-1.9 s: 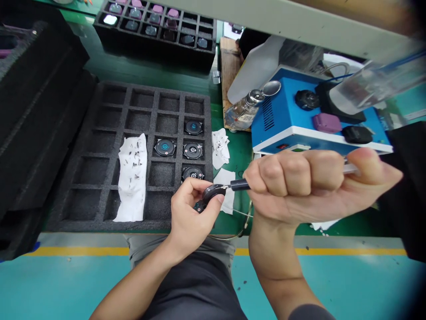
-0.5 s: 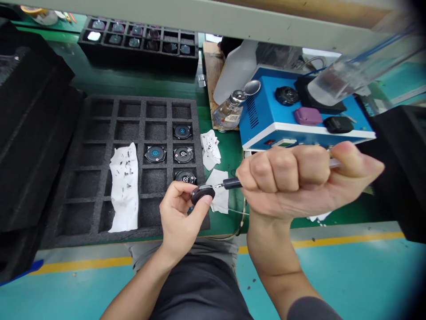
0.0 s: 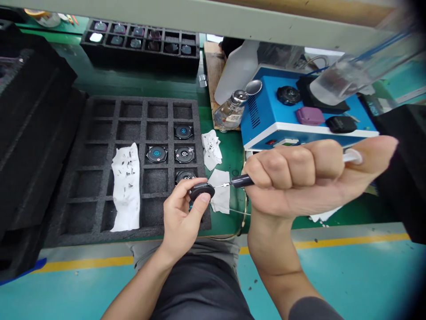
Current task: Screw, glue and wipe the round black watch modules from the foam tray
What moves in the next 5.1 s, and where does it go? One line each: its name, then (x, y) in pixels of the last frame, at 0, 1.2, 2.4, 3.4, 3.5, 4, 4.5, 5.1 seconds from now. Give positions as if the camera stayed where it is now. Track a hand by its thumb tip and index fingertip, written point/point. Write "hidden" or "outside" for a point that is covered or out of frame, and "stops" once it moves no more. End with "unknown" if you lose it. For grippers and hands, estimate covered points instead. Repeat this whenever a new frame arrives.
round black watch module: (202, 191) (206, 195) (207, 193) (195, 188) (197, 188) (195, 192) (220, 198) (263, 201)
glue syringe with black tip: (288, 170) (278, 174) (282, 175) (249, 137) (231, 147) (215, 162) stops
clear air tube with nozzle: (239, 212) (239, 212) (239, 212) (239, 212) (239, 212) (298, 202) (365, 261) (398, 240)
left hand: (208, 192)/(206, 182) (213, 195)/(209, 190) (212, 194)/(206, 188) (201, 188)/(195, 173) (202, 189)/(196, 177) (201, 192)/(189, 182) (199, 200)/(212, 186) (256, 211)/(256, 191)
right hand: (385, 136)/(314, 180) (350, 143)/(307, 182) (379, 151)/(318, 181) (257, 135)/(246, 128) (229, 150)/(224, 145) (286, 210)/(279, 202) outside (316, 216)/(323, 209)

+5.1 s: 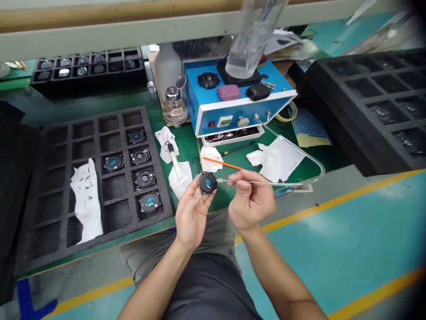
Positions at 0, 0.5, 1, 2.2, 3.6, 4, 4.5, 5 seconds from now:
clear air tube with nozzle: (308, 182) (285, 173) (278, 170) (275, 169) (285, 168) stops
right hand: (240, 181)/(241, 174) (227, 177)/(228, 169) (223, 175)/(223, 168) (222, 174)/(219, 170) (219, 174)/(215, 170) (216, 174)/(210, 171) stops

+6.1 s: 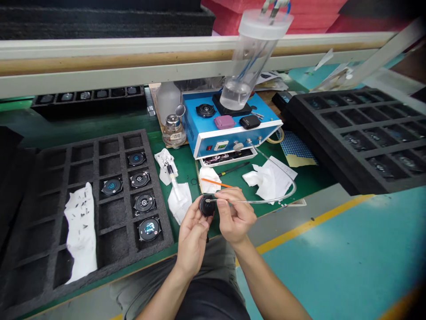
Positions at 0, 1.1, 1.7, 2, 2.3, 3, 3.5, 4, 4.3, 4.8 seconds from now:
round black watch module: (207, 204) (208, 205) (208, 205) (209, 205) (209, 205) (209, 206) (208, 207) (208, 206) (206, 207) (208, 221)
clear air tube with nozzle: (286, 197) (286, 197) (287, 198) (288, 198) (288, 198) (293, 198) (293, 196) (291, 194) (287, 196) (309, 220)
left hand: (209, 219)/(203, 197) (209, 219)/(204, 197) (209, 219)/(205, 197) (209, 218)/(204, 198) (209, 219)/(205, 197) (211, 224)/(206, 198) (212, 224)/(206, 199) (210, 221)/(204, 198) (211, 217)/(204, 198) (216, 224)/(207, 209)
right hand: (219, 199)/(214, 198) (219, 200)/(215, 198) (220, 200)/(215, 198) (221, 200)/(215, 198) (220, 200)/(215, 198) (225, 200)/(221, 198) (228, 198)/(223, 197) (225, 196)/(218, 198) (220, 199)/(214, 198) (249, 226)/(239, 221)

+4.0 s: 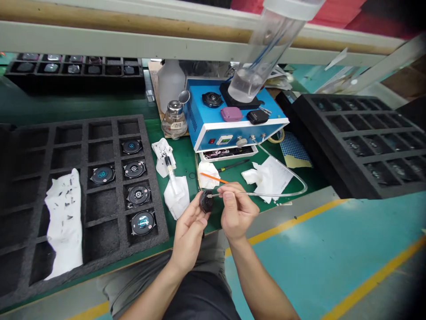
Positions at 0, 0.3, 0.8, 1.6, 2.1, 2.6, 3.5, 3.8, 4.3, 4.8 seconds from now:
round black watch module: (206, 201) (205, 202) (208, 218) (133, 202) (129, 209) (151, 213) (157, 213) stops
glue syringe with black tip: (171, 174) (171, 174) (171, 174) (171, 174) (173, 175) (157, 138) (193, 167) (191, 175) (184, 178) (184, 177)
clear air tube with nozzle: (296, 194) (291, 196) (320, 223) (248, 209) stops
left hand: (208, 217)/(203, 193) (210, 213)/(203, 193) (218, 221)/(207, 205) (141, 206)/(131, 192) (138, 208)/(128, 197) (161, 213)/(154, 206) (164, 215)/(162, 205) stops
right hand: (226, 192)/(219, 193) (221, 195)/(214, 193) (256, 226)/(244, 220) (237, 231)/(233, 231) (185, 192)/(182, 179) (143, 131)/(151, 136) (226, 133)/(219, 176) (213, 146)/(215, 177) (200, 148)/(211, 176) (205, 149)/(214, 178)

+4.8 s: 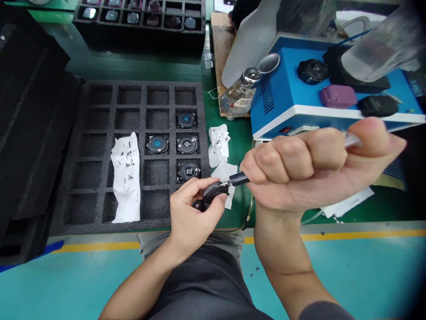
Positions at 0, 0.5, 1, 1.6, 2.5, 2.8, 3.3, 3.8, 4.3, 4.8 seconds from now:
round black watch module: (215, 192) (215, 192) (215, 192) (215, 191) (216, 191) (213, 189) (205, 184) (229, 186) (274, 195) (264, 192)
glue syringe with black tip: (290, 161) (291, 160) (293, 160) (296, 159) (298, 158) (302, 157) (317, 142) (230, 160) stops
clear air tube with nozzle: (315, 215) (315, 215) (315, 215) (315, 215) (315, 215) (315, 215) (315, 215) (315, 215) (371, 244) outside
left hand: (223, 194)/(223, 184) (223, 195)/(223, 183) (223, 194)/(223, 184) (223, 194)/(222, 184) (223, 194)/(222, 183) (223, 192)/(219, 181) (214, 185)/(203, 179) (231, 183)/(225, 167) (254, 191)/(270, 184) (252, 196)/(260, 181)
right hand: (386, 126)/(318, 171) (384, 125)/(318, 167) (394, 129)/(321, 168) (396, 127)/(323, 166) outside/(328, 171) (407, 122)/(334, 165) (411, 136)/(322, 125) (311, 192)/(348, 179) (326, 264)/(306, 258) (352, 239)/(347, 233)

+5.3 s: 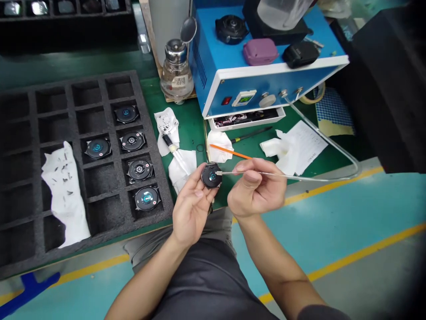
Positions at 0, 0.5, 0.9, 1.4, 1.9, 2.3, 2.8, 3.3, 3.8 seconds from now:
clear air tube with nozzle: (343, 179) (319, 165) (317, 164) (334, 172) (349, 173) (352, 171) (353, 171) stops
left hand: (204, 188)/(206, 165) (205, 189)/(208, 164) (206, 190)/(208, 164) (205, 189)/(208, 167) (210, 188)/(211, 167) (212, 189)/(210, 166) (213, 190)/(209, 167) (214, 195)/(211, 170) (213, 196)/(211, 170)
right hand: (251, 173)/(250, 162) (240, 166)/(239, 158) (240, 167)/(241, 158) (285, 170)/(277, 160) (295, 174)/(287, 161) (293, 175)/(283, 162) stops

